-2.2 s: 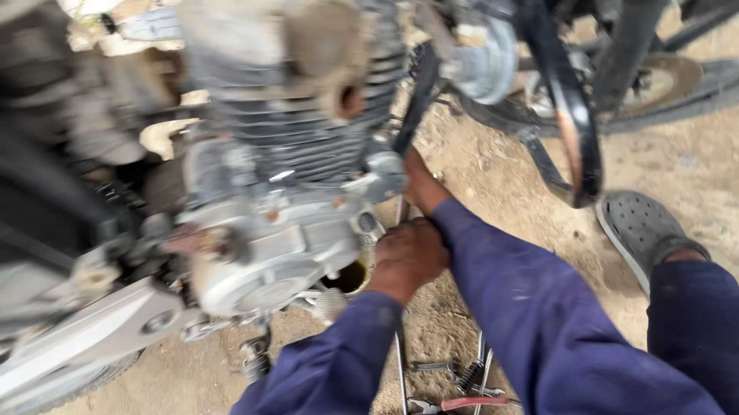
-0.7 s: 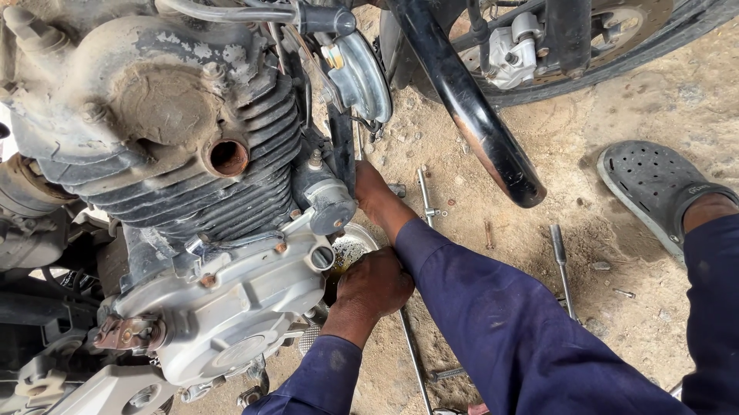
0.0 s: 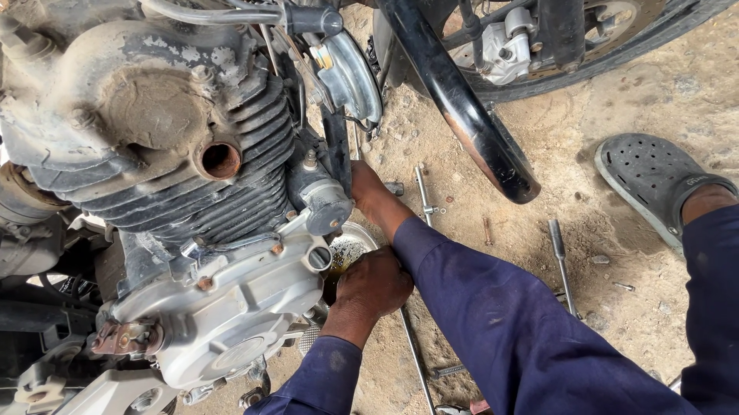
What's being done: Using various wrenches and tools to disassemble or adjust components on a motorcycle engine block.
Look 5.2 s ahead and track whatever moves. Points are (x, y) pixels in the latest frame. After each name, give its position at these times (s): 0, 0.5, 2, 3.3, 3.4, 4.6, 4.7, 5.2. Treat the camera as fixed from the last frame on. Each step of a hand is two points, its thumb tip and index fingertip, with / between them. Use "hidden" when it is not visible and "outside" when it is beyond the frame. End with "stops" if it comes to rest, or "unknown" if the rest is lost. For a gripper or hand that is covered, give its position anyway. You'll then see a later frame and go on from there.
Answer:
silver combination spanner: (357, 144) (361, 148) (397, 157) (399, 154) (400, 153) (403, 160) (405, 157) (405, 152)
left hand: (406, 276)/(395, 269) (408, 278)/(395, 270) (426, 278)/(401, 265) (438, 278)/(400, 269) stops
right hand: (332, 172)/(323, 176) (334, 170)/(323, 175) (333, 157)/(339, 157) (323, 156)/(333, 155) (324, 155)/(335, 156) (338, 162)/(331, 152) stops

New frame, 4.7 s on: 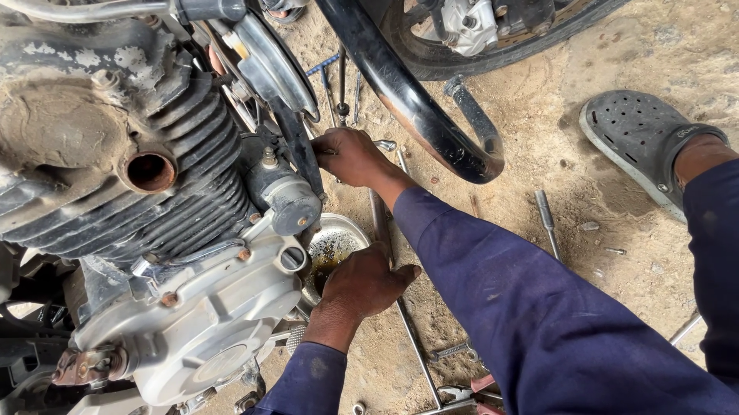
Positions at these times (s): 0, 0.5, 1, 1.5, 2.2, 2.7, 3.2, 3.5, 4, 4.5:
silver combination spanner: (380, 145) (379, 140) (379, 146) (381, 150) (333, 170) (350, 203) stops
left hand: (417, 268)/(380, 250) (417, 270)/(380, 267) (420, 269)/(384, 273) (420, 270)/(386, 271) (421, 269)/(385, 271) (420, 277)/(392, 268) (420, 279)/(396, 271) (419, 279)/(396, 269) (419, 277)/(395, 265) (417, 276)/(392, 260)
right hand: (311, 158)/(303, 148) (310, 157)/(303, 152) (308, 162)/(303, 150) (311, 163)/(307, 152) (312, 162)/(310, 152) (285, 150)/(288, 157) (288, 150)/(289, 154) (292, 148)/(292, 159) (293, 143)/(294, 159) (296, 149)/(300, 153)

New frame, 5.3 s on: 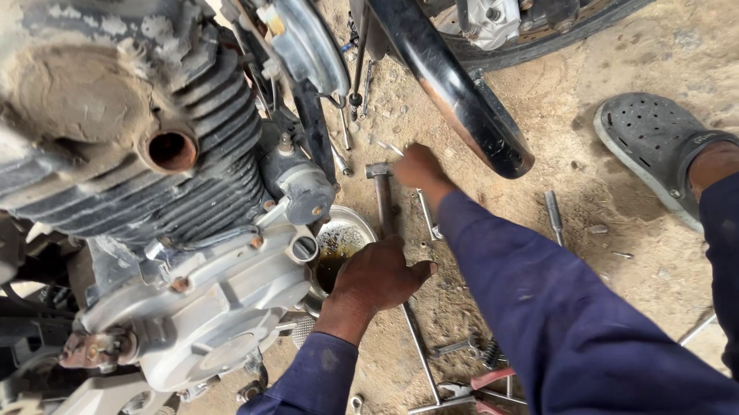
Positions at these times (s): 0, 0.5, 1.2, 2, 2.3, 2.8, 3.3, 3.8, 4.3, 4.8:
silver combination spanner: (396, 151) (412, 160) hidden hidden hidden (353, 170) (353, 170) (353, 170) hidden hidden
long T-handle socket wrench with thick crossbar: hidden hidden hidden hidden hidden hidden hidden (335, 110) (415, 121) (482, 272)
left hand: (433, 267)/(395, 259) (433, 265)/(395, 258) (435, 266)/(396, 263) (437, 265)/(400, 257) (438, 265)/(400, 260) (440, 268)/(403, 262) (442, 269)/(405, 265) (442, 267)/(405, 262) (449, 269)/(407, 251) (492, 276)/(481, 247)
right hand: (397, 168)/(406, 167) (402, 169)/(420, 181) (324, 166)/(310, 158) (327, 165)/(313, 158) (326, 163)/(313, 151) (357, 102)/(334, 122) (351, 100)/(331, 125) (339, 118)/(341, 141) (430, 141)/(443, 139) (493, 276)/(502, 278)

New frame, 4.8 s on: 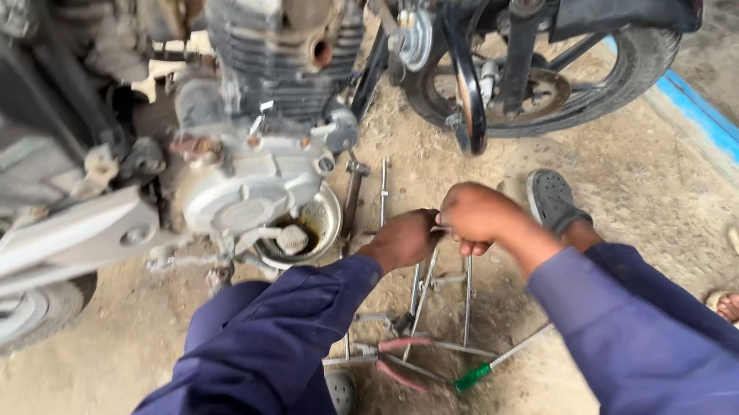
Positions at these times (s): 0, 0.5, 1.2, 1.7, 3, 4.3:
long T-handle socket wrench with thick crossbar: (440, 227) (404, 244) (394, 235) (383, 212) (388, 221) (393, 227)
long T-handle socket wrench with slim crossbar: (468, 300) (468, 300) (468, 300) (468, 300) (468, 300) (518, 228)
left hand: (443, 236)/(439, 225) (399, 206)/(409, 219) (387, 187)/(395, 205) (446, 327)/(423, 305) (435, 319)/(424, 315) (430, 312)/(412, 298)
right hand: (451, 213)/(453, 226) (430, 353)/(452, 318) (428, 299)/(431, 312) (435, 292)/(428, 284) (439, 325)/(441, 318) (529, 202)/(537, 221)

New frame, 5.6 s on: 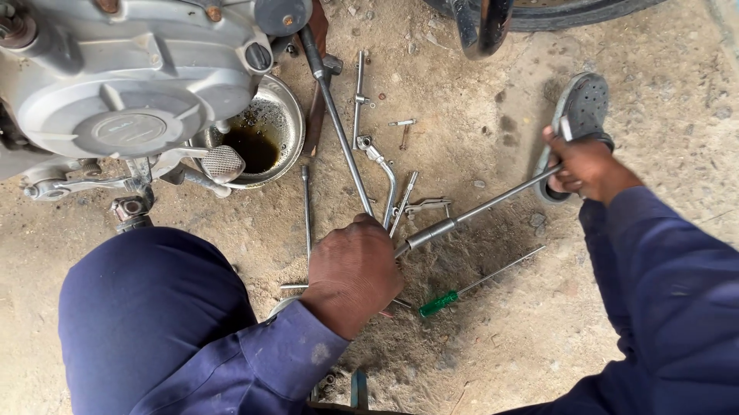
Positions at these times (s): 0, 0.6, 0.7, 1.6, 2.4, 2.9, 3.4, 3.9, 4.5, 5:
long T-handle socket wrench with thick crossbar: (343, 141) (336, 137) (338, 139) (329, 164) (354, 168) (351, 161) (350, 160) (348, 160) (335, 144) (343, 144)
long T-handle socket wrench with slim crossbar: (479, 209) (437, 229) (435, 231) (461, 176) (489, 223) (482, 218) (474, 225) (516, 194) (547, 184) (614, 178)
left hand: (381, 265)/(363, 244) (383, 271)/(361, 247) (382, 270)/(362, 248) (391, 250)/(366, 246) (391, 223)/(389, 229) (392, 211)/(397, 233) (394, 205)/(388, 236) (395, 193)/(385, 216) (400, 223)/(388, 267) (396, 217)/(394, 253)
right hand: (548, 130)/(558, 165) (457, 192)/(475, 212) (449, 194)/(466, 215) (519, 140)/(526, 132) (556, 156)/(567, 189) (529, 160)/(545, 182) (508, 172)/(522, 180) (598, 113)/(626, 145) (611, 107)/(653, 135) outside

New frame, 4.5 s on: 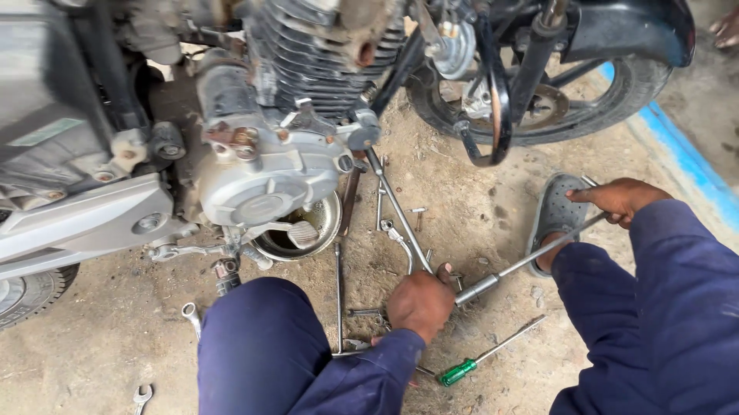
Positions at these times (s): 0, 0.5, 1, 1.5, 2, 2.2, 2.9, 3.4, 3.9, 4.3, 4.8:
long T-handle socket wrench with thick crossbar: (401, 217) (402, 218) (396, 215) (393, 221) (404, 228) (409, 249) (415, 244) (416, 246) (419, 238) (414, 236) (410, 238)
long T-handle socket wrench with slim crossbar: (537, 254) (586, 248) (553, 262) outside (596, 185) (555, 279) (509, 361) stops
left hand: (450, 269)/(440, 305) (444, 266)/(442, 296) (440, 248)/(445, 291) (429, 251)/(444, 285) (438, 254)/(452, 294) (449, 271)/(468, 286) (444, 263)/(428, 290) (441, 264)/(435, 285) (450, 256)/(446, 278) (447, 251)/(443, 273) (435, 248)/(433, 270)
right hand: (572, 197)/(603, 215) (660, 176)/(694, 195) (594, 208)/(580, 217) outside (711, 87)/(675, 151) (554, 263)/(546, 288) (438, 338)/(434, 341) (473, 310)/(395, 344) (479, 321)/(465, 321) (458, 330)/(440, 314) (491, 319)/(459, 345)

